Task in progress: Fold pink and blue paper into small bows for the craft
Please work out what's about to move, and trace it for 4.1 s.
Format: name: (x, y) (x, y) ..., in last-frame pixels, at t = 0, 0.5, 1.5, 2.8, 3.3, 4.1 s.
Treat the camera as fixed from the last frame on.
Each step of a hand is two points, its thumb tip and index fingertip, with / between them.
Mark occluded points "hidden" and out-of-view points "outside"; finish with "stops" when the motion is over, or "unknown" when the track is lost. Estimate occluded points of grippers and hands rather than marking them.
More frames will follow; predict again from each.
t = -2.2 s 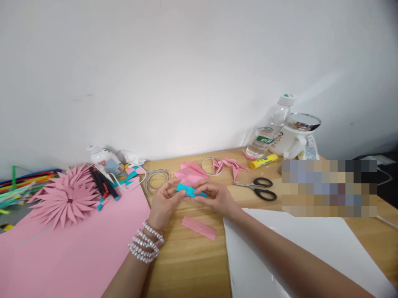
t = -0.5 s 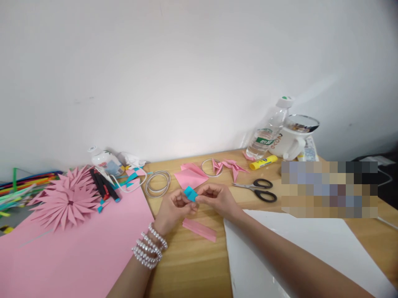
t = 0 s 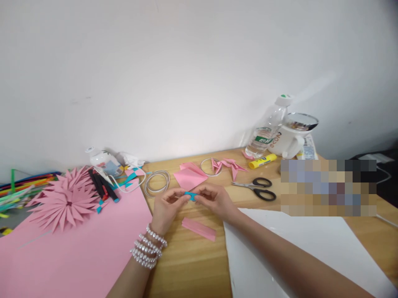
blue paper strip: (190, 196) (193, 195) (194, 195) (199, 201) (192, 197) (200, 192)
left hand: (191, 198)/(188, 194) (191, 198)/(189, 195) (189, 197)/(188, 197) (196, 201)/(194, 204) (192, 194)/(188, 198) (202, 238)/(198, 223)
right hand: (195, 198)/(193, 197) (195, 198)/(193, 196) (196, 200)/(198, 196) (192, 207)/(199, 202) (196, 194)/(200, 197) (205, 184)/(200, 184)

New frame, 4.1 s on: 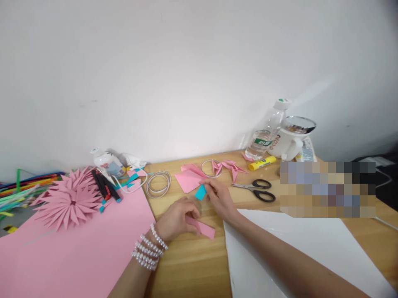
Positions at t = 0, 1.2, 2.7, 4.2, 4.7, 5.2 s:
pink paper strip: (200, 227) (194, 204) (190, 195) (193, 199) stops
left hand: (203, 237)/(199, 222) (198, 203)/(200, 205) (195, 198)/(195, 199) (192, 198)/(192, 197) (193, 198)/(193, 200) (195, 200)/(194, 204)
right hand: (206, 185)/(200, 184) (198, 196)/(198, 196) (195, 202)/(196, 198) (197, 202)/(198, 201) (195, 204)/(201, 205) (195, 200)/(198, 203)

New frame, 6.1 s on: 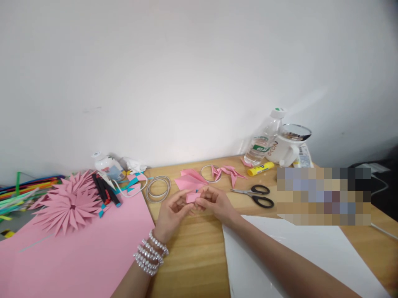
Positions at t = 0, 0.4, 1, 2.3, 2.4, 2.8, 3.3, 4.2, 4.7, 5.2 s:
pink paper strip: (192, 197) (189, 199) (191, 199) (196, 202) (197, 203) (191, 201) (190, 205) (187, 201) (192, 202) (189, 203)
left hand: (195, 206)/(193, 193) (193, 204)/(190, 196) (189, 200)/(189, 193) (196, 205)/(193, 206) (197, 206)/(194, 207) (192, 202)/(189, 204) (191, 203)/(190, 205) (187, 198)/(185, 196) (193, 203)/(193, 203) (190, 203)/(190, 204)
right hand: (197, 201)/(199, 199) (196, 202)/(194, 196) (199, 200)/(193, 197) (198, 204)/(197, 201) (198, 204)/(196, 202) (199, 199)/(192, 205) (194, 206)/(192, 203) (196, 212)/(189, 207) (198, 199)/(198, 199) (194, 210)/(192, 208)

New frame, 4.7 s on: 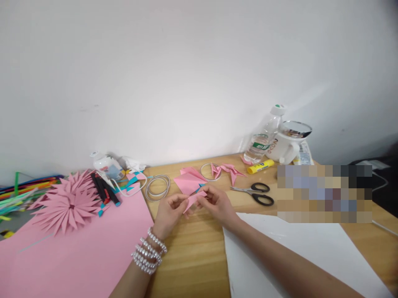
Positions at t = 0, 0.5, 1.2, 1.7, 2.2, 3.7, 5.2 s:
pink paper strip: (192, 200) (188, 202) (192, 204) (192, 204) (194, 205) (190, 206) (192, 209)
right hand: (197, 198)/(198, 198) (193, 209)/(191, 207) (195, 205)/(193, 204) (195, 204)/(191, 205) (195, 204)/(193, 204) (194, 203)/(192, 207) (193, 205)/(193, 202)

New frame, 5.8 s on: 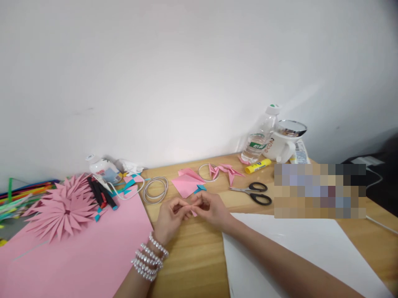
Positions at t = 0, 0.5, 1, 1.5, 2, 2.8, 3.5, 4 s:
pink paper strip: (192, 211) (189, 209) (195, 214) (191, 203) (187, 204) (189, 205) (190, 206) (189, 208)
right hand: (191, 208)/(192, 204) (193, 203)/(193, 199) (193, 204)/(192, 199) (193, 203)/(192, 202) (191, 205)/(192, 208) (190, 206)/(193, 212) (189, 207)/(196, 212) (190, 209)/(196, 214)

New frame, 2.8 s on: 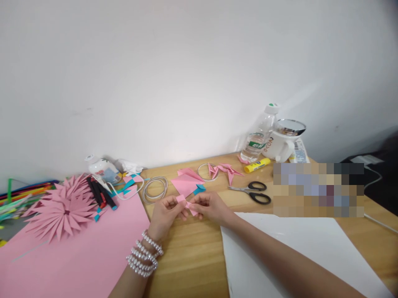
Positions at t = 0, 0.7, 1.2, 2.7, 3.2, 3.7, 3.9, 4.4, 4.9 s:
blue paper strip: (200, 190) (200, 190) (200, 190) (200, 190) (199, 190) (199, 196) (193, 201) (186, 198) (185, 201)
pink paper strip: (187, 204) (188, 206) (187, 208) (183, 210) (186, 214) (188, 219) stops
left hand: (189, 202)/(187, 208) (193, 205)/(190, 208) (193, 205)/(188, 211) (190, 204)/(184, 210) (189, 203)/(187, 207) (196, 210)/(192, 198) (197, 211)/(193, 196) (184, 198)/(187, 192) (188, 201)/(186, 195)
right hand: (189, 206)/(192, 211) (188, 207)/(195, 212) (189, 209)/(195, 213) (189, 209)/(192, 218) (206, 197)/(194, 189) (202, 195)/(199, 194) (197, 200)/(193, 199) (198, 200)/(191, 196) (196, 203)/(190, 204)

